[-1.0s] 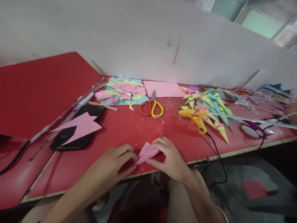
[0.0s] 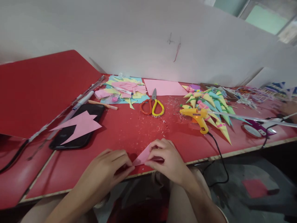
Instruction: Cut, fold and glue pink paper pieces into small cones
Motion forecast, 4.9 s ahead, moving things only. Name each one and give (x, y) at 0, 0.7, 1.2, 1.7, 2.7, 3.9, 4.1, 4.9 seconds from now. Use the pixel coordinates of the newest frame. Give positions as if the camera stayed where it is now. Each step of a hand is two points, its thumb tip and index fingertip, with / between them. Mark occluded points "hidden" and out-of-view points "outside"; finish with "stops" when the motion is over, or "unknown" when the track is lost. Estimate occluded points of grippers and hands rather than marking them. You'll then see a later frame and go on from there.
left hand: (133, 165)/(126, 171) (129, 161)/(126, 166) (128, 162)/(134, 161) (139, 172)/(143, 169) (123, 175)/(129, 168) (111, 182)/(120, 169) (110, 187)/(121, 171) (114, 186)/(118, 168)
right hand: (144, 163)/(147, 163) (144, 158)/(150, 158) (144, 158)/(148, 156) (144, 157)/(148, 155) (162, 154)/(150, 145) (145, 157)/(146, 144) (145, 157)/(146, 145) (147, 156)/(148, 151)

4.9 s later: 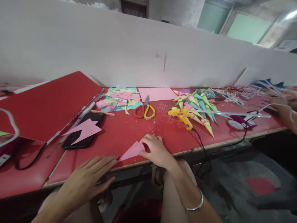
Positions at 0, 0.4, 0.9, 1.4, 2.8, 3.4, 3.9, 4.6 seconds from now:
folded pink paper piece: (134, 151) (133, 145) (145, 135) (140, 134) (125, 122) stops
yellow hot glue gun: (181, 115) (181, 115) (181, 115) (181, 115) (165, 111) (146, 124) stops
left hand: (112, 177)/(116, 163) (125, 148)/(126, 138) (144, 139)/(139, 150) (138, 139)/(129, 146) (125, 124)/(115, 132) (125, 124)/(112, 133) stops
right hand: (139, 152)/(140, 148) (146, 144)/(142, 145) (156, 138)/(151, 137) (169, 131)/(167, 130) (162, 118)/(169, 112) (149, 130)/(151, 122) (151, 130)/(151, 123) (151, 131)/(151, 122)

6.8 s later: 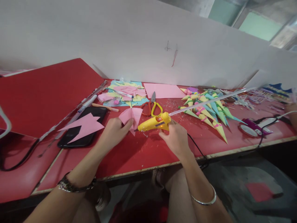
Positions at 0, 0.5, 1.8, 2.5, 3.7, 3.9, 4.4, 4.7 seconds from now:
yellow hot glue gun: (156, 123) (158, 121) (160, 120) (163, 116) (168, 113) (167, 114) (163, 117) (165, 116)
left hand: (132, 120)/(119, 131) (130, 118)/(122, 134) (132, 118)/(128, 138) stops
right hand: (162, 129)/(162, 121) (164, 128)/(164, 120) (165, 127)/(165, 119) (168, 124)/(168, 117) (171, 122)/(173, 117) (171, 123)/(171, 118) stops

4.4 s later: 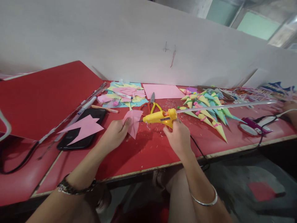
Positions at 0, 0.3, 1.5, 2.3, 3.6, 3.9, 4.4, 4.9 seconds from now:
folded pink paper piece: (134, 121) (134, 121) (134, 121) (134, 121) (135, 123) (136, 125) (136, 128) (140, 135)
yellow hot glue gun: (162, 117) (164, 116) (163, 116) (164, 116) (180, 111) (180, 113) stops
left hand: (132, 119)/(128, 140) (133, 120)/(128, 141) (133, 119)/(128, 140) (134, 120)/(127, 141) (133, 122)/(120, 132) (132, 122)/(122, 135) (132, 120)/(134, 129) (136, 123)/(139, 137)
right hand: (168, 126)/(168, 118) (169, 125)/(169, 117) (169, 125)/(168, 118) (169, 125)/(169, 117) (180, 119)/(183, 113) (182, 123)/(182, 119) (177, 131)/(173, 129) (146, 139)/(141, 126)

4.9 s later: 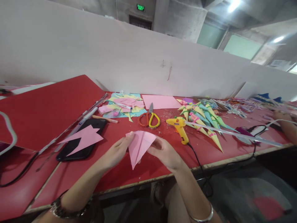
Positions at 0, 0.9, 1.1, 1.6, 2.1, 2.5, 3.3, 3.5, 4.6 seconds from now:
folded pink paper piece: (140, 145) (138, 156) (138, 156) (141, 147) (144, 138) (141, 137) (141, 136) (142, 135) (146, 134)
left hand: (136, 133)/(138, 146) (143, 142)/(150, 158) (144, 142)/(152, 159) (141, 138)/(145, 151) (150, 148)/(150, 138) (146, 141)/(147, 152) (145, 141)/(146, 153) (144, 141)/(143, 152) (136, 137)/(136, 143)
right hand: (145, 149)/(141, 136) (150, 148)/(149, 147) (148, 145)/(149, 146) (150, 140)/(153, 142) (155, 134)/(157, 140) (153, 136)/(156, 142) (147, 140)/(149, 142) (151, 138)/(152, 146) (153, 138)/(152, 145)

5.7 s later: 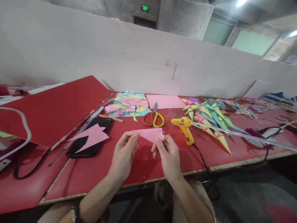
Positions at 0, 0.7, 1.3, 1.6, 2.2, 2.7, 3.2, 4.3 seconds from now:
left hand: (138, 134)/(136, 138) (135, 133)/(132, 143) (134, 134)/(130, 142) (134, 134)/(130, 140) (134, 131)/(132, 136) (134, 132)/(132, 135) (134, 133)/(131, 136) (138, 135)/(136, 138)

